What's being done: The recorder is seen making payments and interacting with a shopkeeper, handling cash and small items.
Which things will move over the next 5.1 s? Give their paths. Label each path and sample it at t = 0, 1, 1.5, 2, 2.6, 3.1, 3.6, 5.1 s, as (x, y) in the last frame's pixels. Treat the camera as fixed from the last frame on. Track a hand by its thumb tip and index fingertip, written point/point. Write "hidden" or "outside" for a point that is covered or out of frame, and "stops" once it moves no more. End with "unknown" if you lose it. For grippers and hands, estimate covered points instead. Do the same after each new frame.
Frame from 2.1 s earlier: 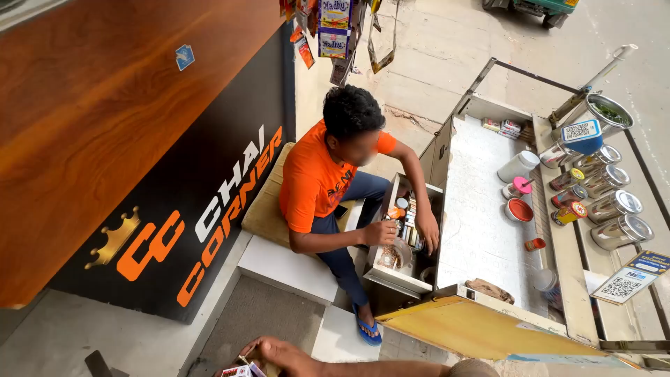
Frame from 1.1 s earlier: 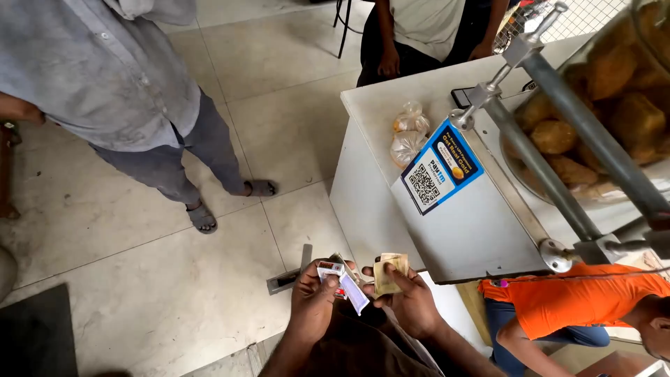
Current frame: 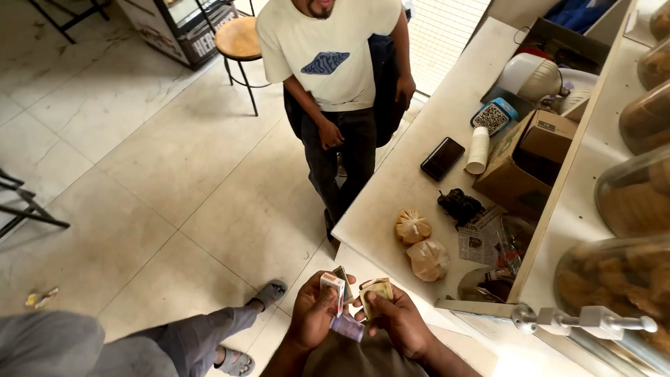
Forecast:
small white cigarette pack: (332, 287) (351, 224) (343, 222) (344, 227) (348, 228) (344, 234) (344, 234) (316, 255)
purple banknote: (348, 328) (361, 264) (373, 265) (423, 222) (384, 253) (379, 251) (398, 254) hidden
folded yellow-brown banknotes: (376, 294) (380, 259) (393, 258) (445, 227) (405, 251) (402, 252) (412, 257) hidden
folded green banknote: (343, 281) (364, 227) (355, 224) (354, 234) (367, 235) (362, 248) (364, 249) hidden
left hand: (330, 290)/(339, 283) (351, 227)/(359, 224) (342, 223)/(350, 220) (346, 233)/(352, 225) (358, 238)/(362, 232) (360, 243)/(362, 238) (361, 242)/(362, 239) (334, 261)/(332, 254)
right hand: (373, 293)/(364, 294) (366, 263)/(364, 259) (380, 259)/(383, 244) (434, 223)/(446, 211) (395, 251)/(395, 235) (391, 252)/(394, 235) (391, 257)/(396, 243) unknown

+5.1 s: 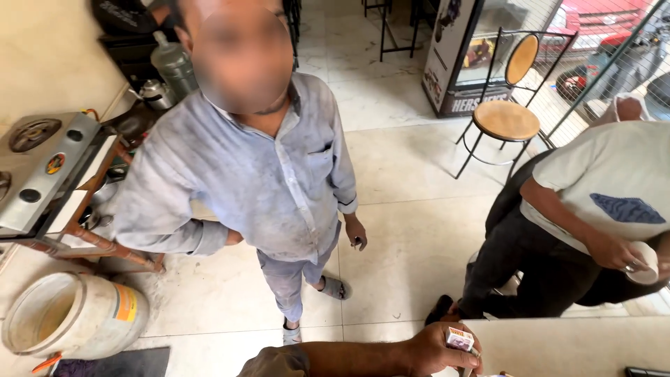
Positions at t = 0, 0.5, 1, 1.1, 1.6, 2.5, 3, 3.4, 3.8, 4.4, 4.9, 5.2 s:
small white cigarette pack: (459, 339) (424, 345) (406, 359) (386, 365) outside (74, 180) (308, 362) outside outside outside stops
folded yellow-brown banknotes: hidden hidden (488, 372) outside outside outside outside outside outside outside outside outside
left hand: (474, 362)/(474, 354) (440, 361)/(438, 355) outside/(426, 370) outside/(409, 362) (280, 367)/(196, 317) (102, 186)/(20, 144) outside/(327, 364) outside outside outside stops

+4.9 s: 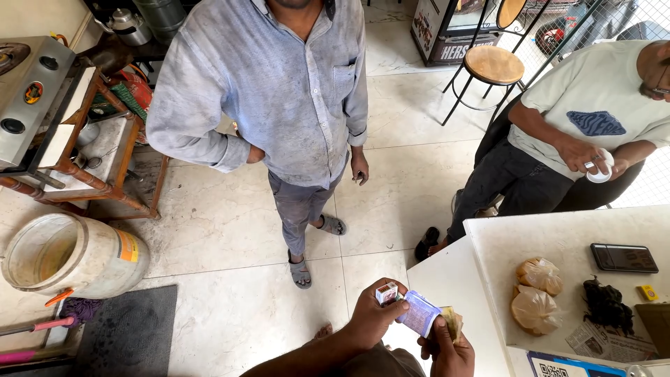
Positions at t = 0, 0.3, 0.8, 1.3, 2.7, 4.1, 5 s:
small white cigarette pack: (387, 293) (388, 291) (392, 299) (397, 295) (439, 285) (466, 266) (453, 213)
purple banknote: (419, 313) (419, 311) (424, 318) (435, 323) (462, 317) (491, 305) (480, 282)
folded yellow-brown banknotes: (451, 322) (445, 321) (440, 339) (440, 343) hidden (471, 316) (468, 297)
folded green banknote: hidden hidden hidden hidden (485, 298) (509, 272) (484, 209)
left hand: (407, 304)/(405, 296) (408, 301)/(406, 293) (412, 310)/(411, 300) (417, 302)/(417, 298) (460, 295)/(459, 294) (481, 282)/(479, 281) (466, 220)/(459, 222)
right hand: (441, 320)/(430, 318) (435, 322)/(433, 303) (429, 329)/(423, 315) (442, 324)/(433, 322) (453, 311)/(449, 303) (490, 300)/(479, 296) (490, 285)/(480, 284)

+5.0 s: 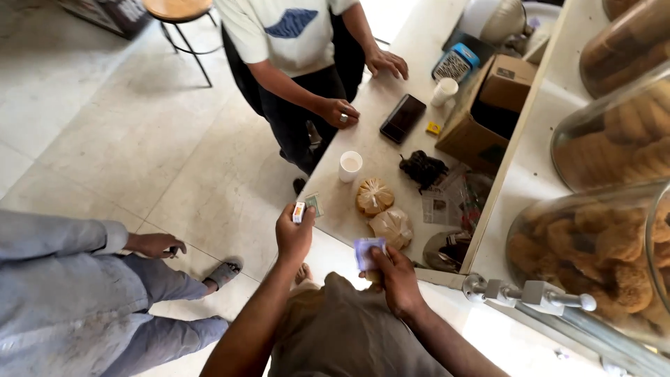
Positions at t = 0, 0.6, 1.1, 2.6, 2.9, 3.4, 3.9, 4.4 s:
small white cigarette pack: (298, 213) (306, 193) (305, 195) (307, 131) (330, 120) (290, 168) (294, 235) (312, 257)
purple banknote: (368, 252) (374, 243) (371, 244) (367, 242) (366, 251) (365, 236) (322, 235) (339, 258)
folded yellow-brown banknotes: (373, 275) (372, 266) (372, 267) (368, 265) (366, 271) (364, 258) (356, 244) (362, 250)
folded green banknote: (312, 206) (318, 189) (318, 190) (316, 125) (342, 123) (327, 132) (308, 143) hidden
left hand: (313, 208)/(310, 213) (319, 194)/(318, 194) (319, 195)/(319, 194) (314, 130)/(308, 128) (339, 126)/(334, 123) (306, 166)/(307, 168) (314, 234)/(315, 234) (333, 256)/(332, 253)
right hand: (376, 250)/(370, 251) (380, 242)/(373, 242) (378, 241)/(371, 241) (374, 240)/(366, 242) (372, 248)/(366, 249) (369, 234)/(365, 234) (355, 245)/(350, 226) (355, 252)/(346, 250)

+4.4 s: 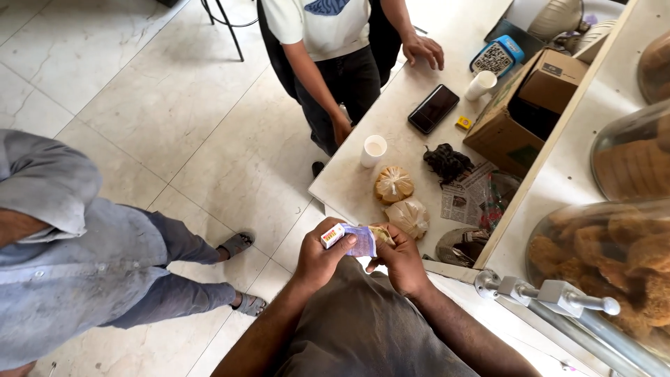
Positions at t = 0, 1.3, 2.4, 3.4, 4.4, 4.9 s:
small white cigarette pack: (332, 236) (325, 276) (316, 278) (309, 271) (305, 257) (312, 259)
purple banknote: (359, 240) (349, 264) (341, 267) (331, 259) (327, 251) (338, 255)
folded yellow-brown banknotes: (382, 235) (362, 239) (362, 270) (351, 267) (349, 261) (358, 267)
brown change money: hidden hidden (354, 188) (374, 253) hidden hidden
left hand: (353, 237)/(352, 234) (347, 274)/(343, 271) (340, 272)/(343, 252) (330, 263)/(332, 241) (326, 253)/(332, 233) (336, 258)/(342, 236)
right hand: (375, 236)/(366, 233) (367, 239)/(361, 235) (376, 255)/(362, 257) (375, 240)/(368, 239) unknown

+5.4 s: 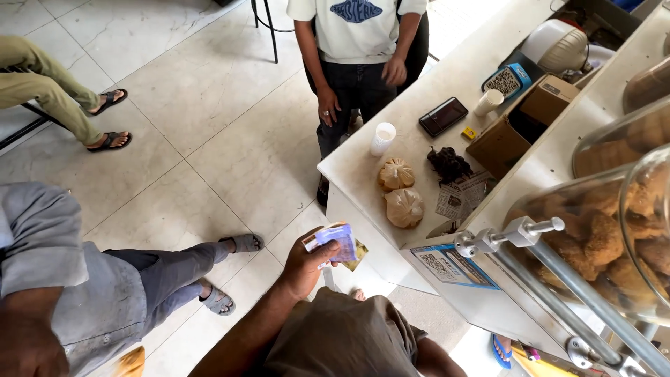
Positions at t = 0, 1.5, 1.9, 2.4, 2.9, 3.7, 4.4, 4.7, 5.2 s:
small white cigarette pack: (311, 242) (326, 245) (314, 224) (317, 240) (312, 259) (326, 251) (316, 268) (311, 276) (308, 276)
purple banknote: (337, 241) (340, 262) (328, 241) (328, 260) (324, 279) (336, 270) (315, 287) (303, 295) (292, 316)
folded yellow-brown banknotes: (356, 254) hidden hidden (345, 277) (334, 295) (342, 287) (324, 307) (318, 312) (277, 304)
left hand: (335, 244)/(343, 227) (268, 315)/(279, 278) outside (169, 341)/(102, 356) outside (310, 309)/(310, 282) (297, 301)/(296, 299) (295, 303)/(295, 299) (294, 312)/(295, 297)
right hand: (424, 363)/(418, 355) (335, 257)/(332, 259) (328, 241)/(322, 236) (330, 255)/(322, 251) (324, 273)/(317, 270) (336, 266)/(329, 265) (332, 279)/(327, 282) (326, 283)/(319, 281) (318, 300)/(311, 297)

